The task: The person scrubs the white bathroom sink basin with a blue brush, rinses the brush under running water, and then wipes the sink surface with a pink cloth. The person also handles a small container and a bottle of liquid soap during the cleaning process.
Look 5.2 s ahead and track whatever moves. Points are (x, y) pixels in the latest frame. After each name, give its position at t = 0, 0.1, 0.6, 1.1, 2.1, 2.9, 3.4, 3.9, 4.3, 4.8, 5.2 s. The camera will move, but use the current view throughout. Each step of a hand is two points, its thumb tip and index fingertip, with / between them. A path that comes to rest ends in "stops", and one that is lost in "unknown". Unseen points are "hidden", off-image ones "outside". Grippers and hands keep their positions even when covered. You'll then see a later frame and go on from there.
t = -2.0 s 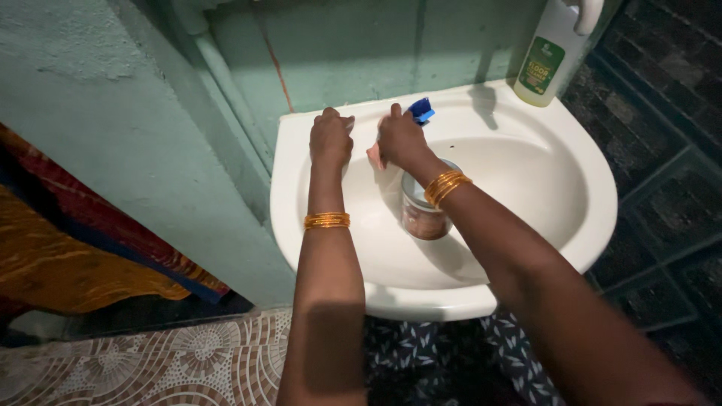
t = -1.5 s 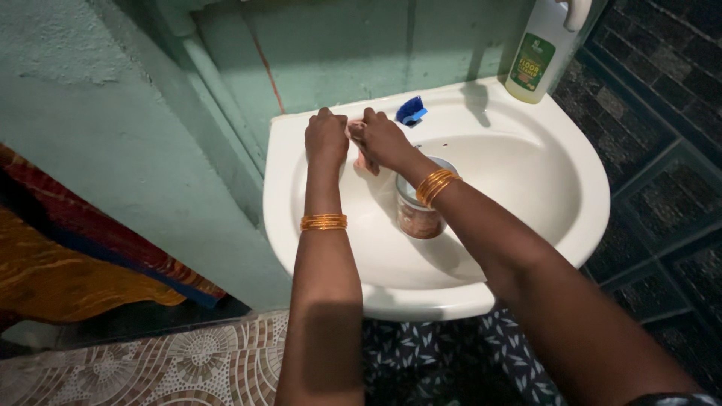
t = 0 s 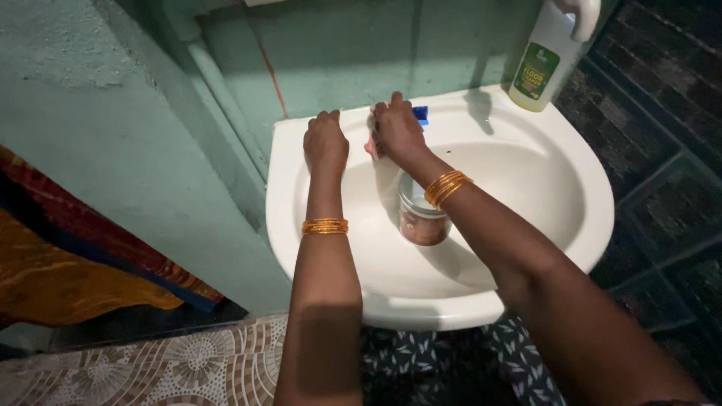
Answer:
pink cloth: (372, 142) (367, 135) (347, 117) (379, 107) (371, 148) (419, 166) (459, 135) (437, 137) (431, 137) (432, 138) (411, 130)
blue scrub brush: (420, 116) (420, 116) (420, 116) (420, 116) (420, 116) (420, 116) (426, 114) (393, 107) (384, 114) (352, 117) (338, 131)
left hand: (333, 130)/(338, 117) (331, 133)/(336, 114) (333, 131)/(338, 123) (338, 123)/(334, 123) (342, 137)/(343, 129) (423, 127)/(437, 96) (430, 122)/(431, 100) (386, 112)/(376, 86) (378, 113)/(359, 101) (320, 109)/(307, 114) (313, 99)/(298, 96)
right hand: (374, 140)/(379, 117) (368, 139)/(366, 113) (353, 130)/(346, 115) (369, 132)/(378, 108) (372, 154)/(387, 139) (417, 143)/(411, 143) (464, 106)/(454, 107) (442, 126)/(433, 119) (431, 132)/(429, 137) (432, 131)/(430, 127) (418, 134)/(407, 129)

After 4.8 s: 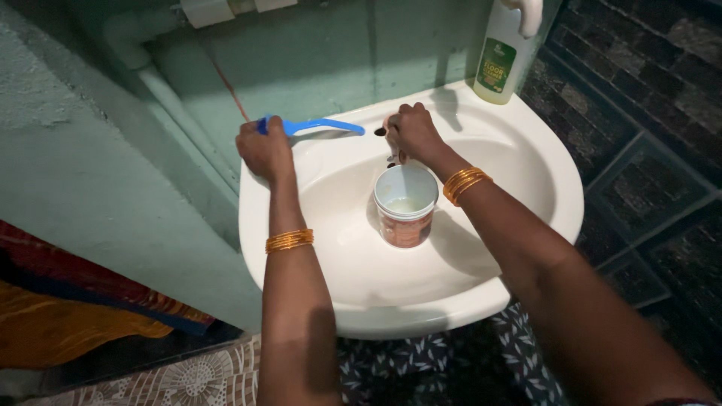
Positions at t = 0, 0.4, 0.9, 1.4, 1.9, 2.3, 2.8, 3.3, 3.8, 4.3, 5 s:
pink cloth: (393, 139) (369, 133) (390, 139) (398, 147) (413, 151) (398, 141) (378, 141) (391, 142) (426, 135) (400, 147) (390, 134)
blue scrub brush: (308, 125) (295, 141) (313, 166) (357, 226) (362, 243) (390, 238) stops
left hand: (273, 120)/(262, 126) (265, 110)/(250, 109) (309, 130)/(295, 116) (359, 196)/(354, 177) (365, 211)/(365, 199) (376, 150)/(381, 147) (357, 147)/(361, 133) (370, 140)/(377, 126) (376, 138)/(384, 133) (372, 141)/(373, 132) (370, 143)/(372, 131)
right hand: (391, 132)/(389, 128) (376, 137)/(366, 132) (385, 130)/(385, 127) (388, 140)/(391, 144) (402, 137)/(397, 126) (393, 128)/(390, 133) (375, 144)/(365, 135) (385, 135)/(377, 132) (420, 123)/(425, 129) (392, 142)/(383, 136) (385, 117)/(381, 118)

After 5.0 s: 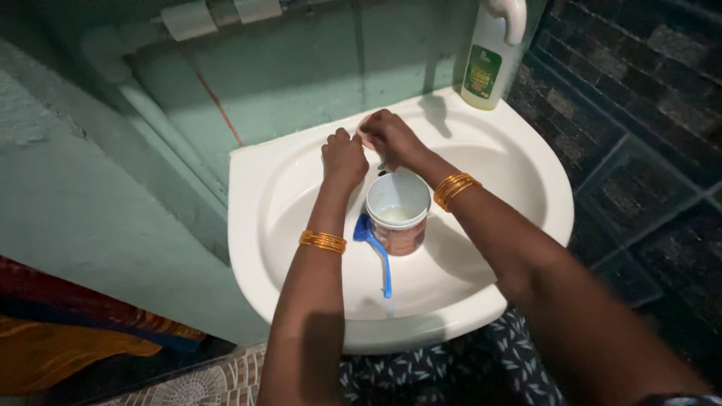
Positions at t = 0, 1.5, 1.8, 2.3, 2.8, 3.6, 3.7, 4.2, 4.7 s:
pink cloth: (376, 143) (397, 142) (393, 140) (378, 127) (372, 125) (411, 123) (416, 119) (403, 114) (409, 118)
left hand: (356, 152)/(357, 141) (359, 149)/(355, 143) (356, 156)/(355, 143) (366, 145)/(356, 118) (365, 146)/(354, 122) (370, 142)/(370, 114) (373, 139)/(371, 114) (388, 138)/(390, 122) (387, 140)/(391, 123)
right hand: (370, 127)/(365, 128) (403, 149)/(390, 133) (393, 147)/(385, 136) (380, 130)/(372, 113) (373, 137)/(366, 115) (418, 140)/(407, 105) (420, 137)/(413, 106) (399, 120)/(393, 108) (408, 124)/(404, 118)

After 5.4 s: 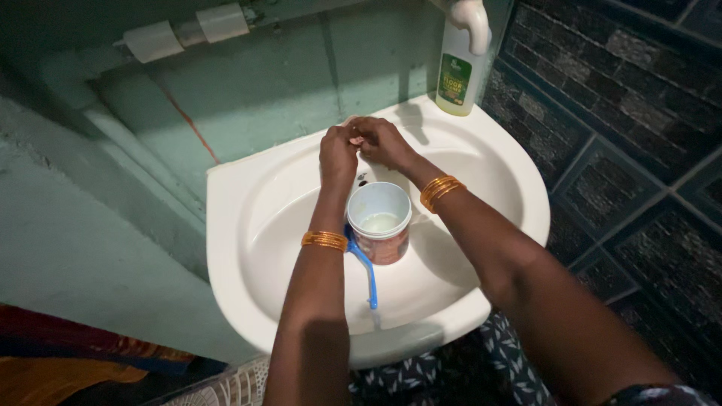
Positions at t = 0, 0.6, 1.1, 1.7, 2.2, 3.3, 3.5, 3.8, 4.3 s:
pink cloth: (359, 140) (380, 134) (392, 132) (400, 157) (383, 140) (361, 163) (362, 158) (382, 155) (403, 150)
left hand: (352, 138)/(356, 126) (371, 133)/(370, 130) (380, 128)/(382, 128) (387, 151)/(378, 147) (373, 137)/(373, 137) (344, 146)/(343, 146) (347, 142)/(346, 143) (371, 140)/(372, 137) (391, 141)/(393, 137)
right hand: (359, 144)/(350, 130) (388, 114)/(376, 127) (392, 121)/(390, 131) (394, 138)/(394, 143) (382, 129)/(382, 132) (360, 148)/(352, 141) (359, 145)/(352, 136) (379, 141)/(375, 132) (404, 131)/(406, 131)

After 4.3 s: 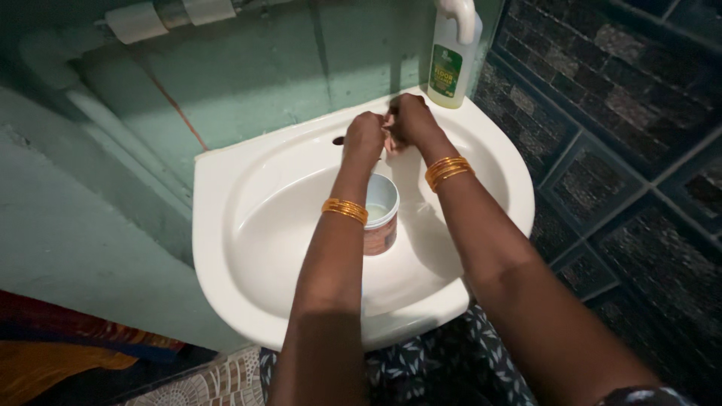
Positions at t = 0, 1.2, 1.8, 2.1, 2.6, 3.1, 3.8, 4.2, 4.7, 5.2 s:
pink cloth: (393, 138) (429, 142) (431, 144) (407, 133) (406, 138) (405, 141) (401, 143) (401, 143) (396, 135) (437, 148)
left hand: (381, 129)/(383, 124) (425, 127)/(423, 126) (434, 151)/(427, 133) (399, 121)/(397, 120) (390, 125)/(391, 125) (385, 125)/(388, 127) (382, 126)/(384, 125) (382, 129)/(384, 128) (380, 122)/(384, 124) (428, 127)/(427, 127)
right hand: (394, 119)/(396, 119) (432, 108)/(435, 111) (433, 110)/(433, 113) (412, 105)/(406, 116) (406, 114)/(405, 115) (404, 117)/(407, 121) (399, 123)/(404, 122) (396, 113)/(398, 120) (393, 117)/(396, 114) (435, 118)/(444, 111)

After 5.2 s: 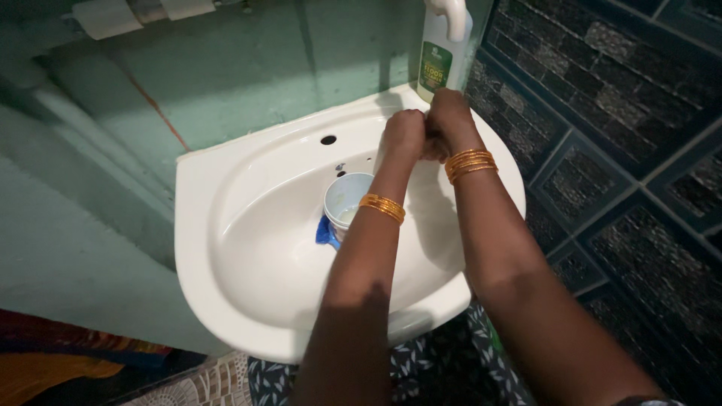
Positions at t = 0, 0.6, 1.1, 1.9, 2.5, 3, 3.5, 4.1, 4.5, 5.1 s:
pink cloth: (432, 147) (410, 134) (417, 140) (380, 125) (391, 126) (424, 140) (427, 158) (390, 156) (383, 153) (393, 151)
left hand: (422, 125)/(421, 126) (399, 125)/(400, 119) (419, 141)/(412, 130) (361, 113)/(363, 118) (375, 110)/(376, 112) (411, 117)/(415, 117) (419, 130)/(422, 129) (380, 139)/(377, 130) (372, 146)/(367, 131) (383, 145)/(379, 129)
right hand: (429, 116)/(438, 109) (416, 103)/(411, 118) (421, 107)/(421, 112) (380, 118)/(381, 112) (394, 100)/(387, 111) (426, 107)/(429, 111) (424, 153)/(434, 142) (385, 122)/(391, 127) (383, 135)/(385, 128) (392, 129)/(395, 124)

